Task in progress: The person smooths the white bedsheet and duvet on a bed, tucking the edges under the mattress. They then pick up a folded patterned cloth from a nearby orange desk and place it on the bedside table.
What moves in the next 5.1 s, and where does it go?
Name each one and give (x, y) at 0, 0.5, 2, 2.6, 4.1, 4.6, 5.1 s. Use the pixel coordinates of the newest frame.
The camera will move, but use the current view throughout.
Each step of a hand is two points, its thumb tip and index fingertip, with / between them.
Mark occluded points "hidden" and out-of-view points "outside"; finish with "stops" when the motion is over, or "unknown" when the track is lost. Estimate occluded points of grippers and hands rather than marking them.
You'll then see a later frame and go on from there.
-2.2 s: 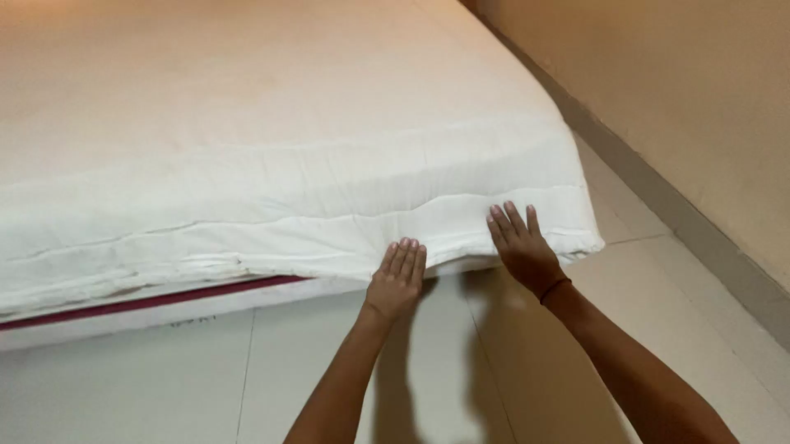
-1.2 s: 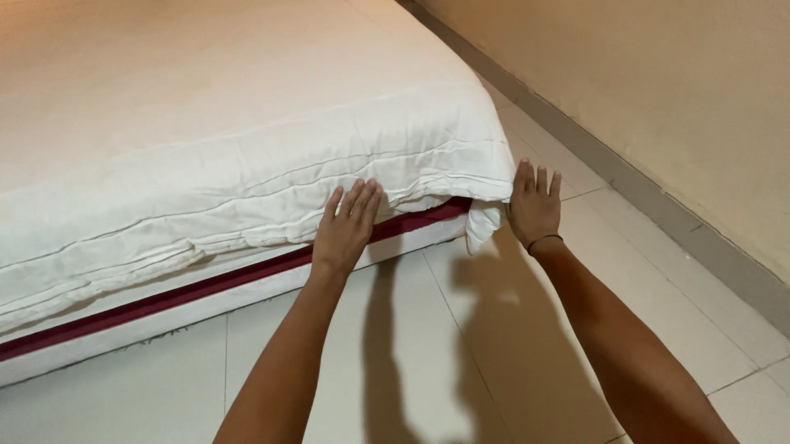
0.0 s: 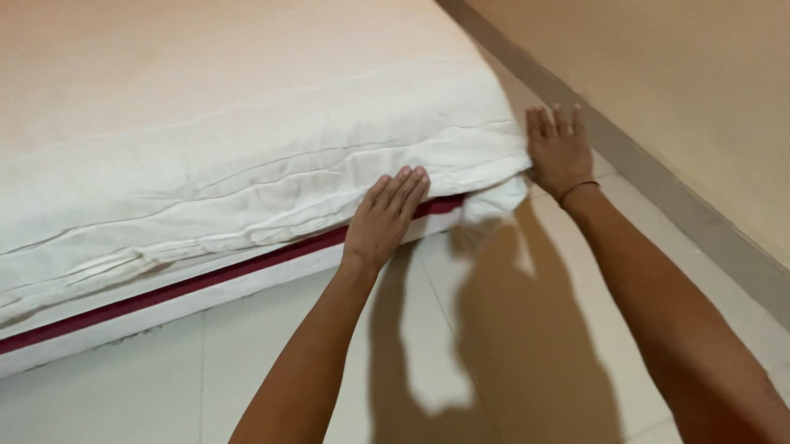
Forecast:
white duvet: (235, 123) (273, 131) (88, 127) outside outside outside outside
left hand: (400, 213)/(424, 178) (454, 183)/(458, 146) (208, 221)/(219, 181) (188, 264)/(182, 227) outside outside outside
right hand: (522, 162)/(533, 107) (490, 182)/(482, 142) (352, 209)/(321, 185) (287, 234)/(264, 204) (93, 355)/(20, 343) (104, 383)/(18, 369) (104, 377)/(23, 364)

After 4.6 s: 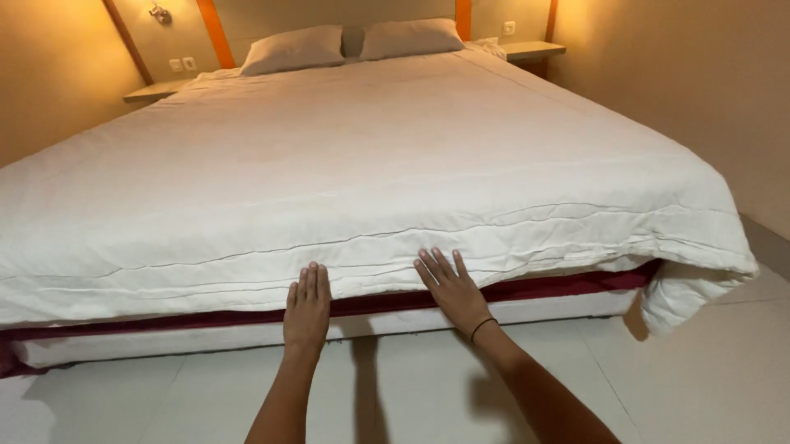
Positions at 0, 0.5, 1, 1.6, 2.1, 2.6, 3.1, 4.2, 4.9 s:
white duvet: (370, 166) (390, 165) (391, 148) (369, 157) (417, 160) (420, 148) (421, 150) (355, 157) (279, 170)
left hand: (315, 308)/(321, 267) (378, 285)/(390, 247) (364, 279)/(368, 237) (360, 260)/(363, 225) (411, 256)/(412, 224) (411, 254)/(410, 231) (413, 262)/(412, 239) (306, 304)/(307, 265) (211, 299)/(202, 259)
right hand: (448, 285)/(417, 259) (447, 281)/(422, 255) (415, 253)/(389, 231) (413, 237)/(396, 215) (442, 255)/(428, 227) (437, 260)/(420, 238) (436, 264)/(422, 240) (381, 275)/(362, 249) (270, 274)/(244, 249)

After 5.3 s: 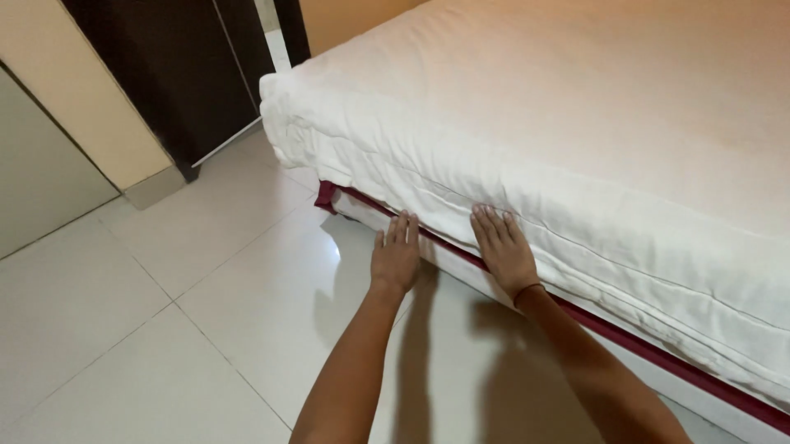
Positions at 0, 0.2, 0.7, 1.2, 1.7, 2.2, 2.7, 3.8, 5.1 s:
white duvet: (568, 142) (558, 142) (519, 125) (485, 128) (482, 131) (519, 130) (530, 137) (640, 172) (640, 172)
left hand: (404, 254)/(410, 214) (387, 254)/(388, 212) (370, 215)/(370, 184) (330, 176)/(323, 148) (333, 188)/(330, 168) (331, 195)/(328, 162) (358, 185)/(355, 164) (321, 95)/(323, 59) outside
right hand: (489, 248)/(475, 214) (469, 252)/(455, 224) (456, 237)/(443, 213) (390, 199)/(378, 176) (389, 212)/(383, 192) (396, 222)/(379, 198) (403, 222)/(397, 199) (398, 90)/(384, 60) outside

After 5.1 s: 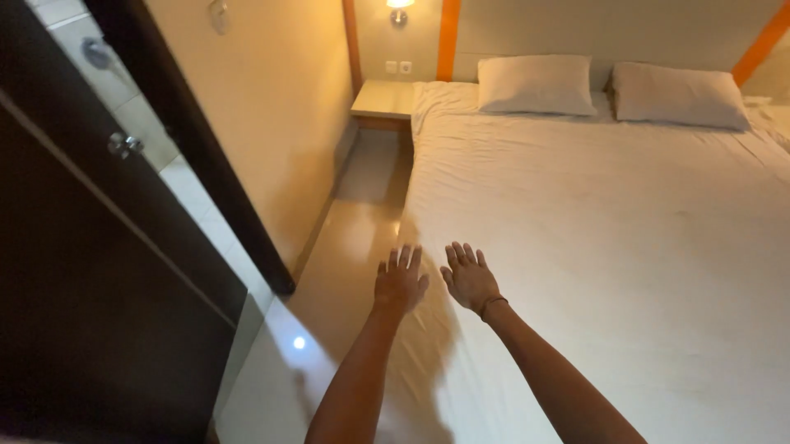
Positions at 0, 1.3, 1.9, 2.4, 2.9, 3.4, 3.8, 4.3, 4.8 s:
white duvet: (605, 253) (605, 253) (605, 253) (605, 253) (504, 135) (491, 132) (484, 130) (465, 124) (469, 120)
left hand: (427, 277)/(416, 246) (408, 143)/(411, 127) (427, 126)/(431, 115) (457, 135)/(463, 125) (462, 130)/(469, 122) (468, 118)/(473, 113) (459, 110)/(461, 105) (446, 105)/(446, 101) (445, 101)/(445, 97)
right hand: (444, 268)/(451, 246) (431, 153)/(444, 145) (446, 138)/(457, 132) (462, 138)/(471, 133) (471, 147)/(483, 146) (474, 123)/(484, 124) (475, 129)/(487, 130) (460, 109)/(470, 106) (446, 105)/(454, 102)

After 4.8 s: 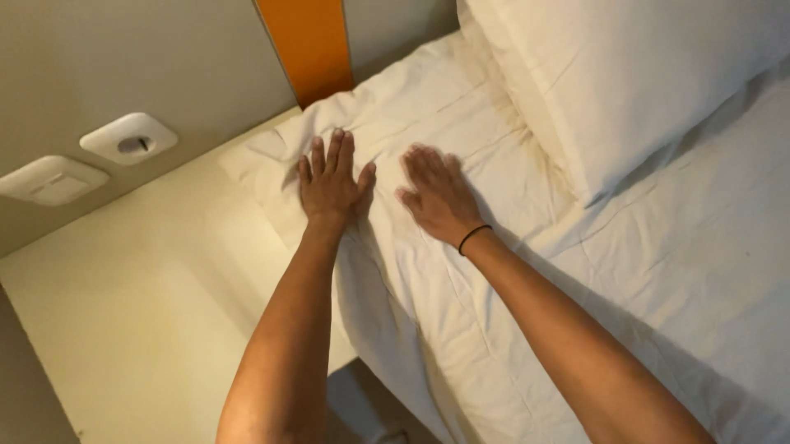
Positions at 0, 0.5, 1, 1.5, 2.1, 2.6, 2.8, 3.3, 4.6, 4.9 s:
white duvet: (562, 259) (516, 250) (596, 284) (630, 322) (661, 359) (675, 361) (679, 363) (687, 360) (695, 367) (693, 364)
left hand: (371, 163)/(347, 130) (340, 122)/(321, 95) (346, 130)/(320, 97) (470, 254)/(452, 215) (458, 316)/(434, 281) (463, 336)/(440, 299) (514, 346)/(491, 303) (513, 359)/(471, 319) (520, 383)/(461, 349) (522, 386)/(461, 350)
right hand: (400, 193)/(408, 155) (369, 130)/(397, 95) (396, 237)/(402, 201) (487, 286)/(502, 248) (470, 385)/(472, 333) (501, 375)/(512, 326) (543, 360)/(558, 316) (526, 400)/(535, 352) (532, 432)/(534, 385) (532, 431)/(533, 382)

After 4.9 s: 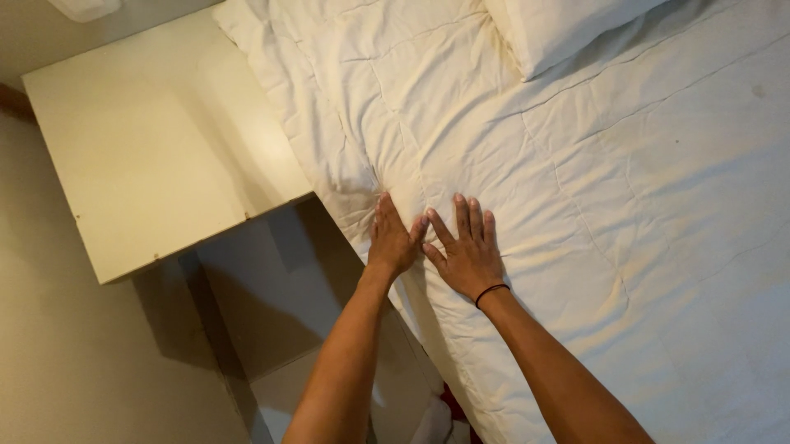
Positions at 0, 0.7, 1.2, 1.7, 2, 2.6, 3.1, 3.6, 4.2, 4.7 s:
white duvet: (555, 197) (535, 200) (482, 168) (475, 147) (481, 152) (514, 152) (533, 151) (526, 110) (571, 122) (543, 117)
left hand: (426, 219)/(384, 196) (349, 216)/(326, 182) (297, 206)/(273, 170) (288, 175)/(267, 141) (293, 159)/(280, 119) (315, 109)/(313, 66) (316, 67)/(310, 17) (323, 14)/outside (402, 8)/outside (379, 36)/outside
right hand: (426, 249)/(431, 208) (386, 247)/(404, 201) (323, 223)/(334, 172) (324, 180)/(331, 145) (331, 168)/(341, 155) (361, 144)/(373, 142) (392, 125)/(404, 119) (353, 78)/(367, 78) (441, 71)/(451, 47) (387, 78)/(393, 52)

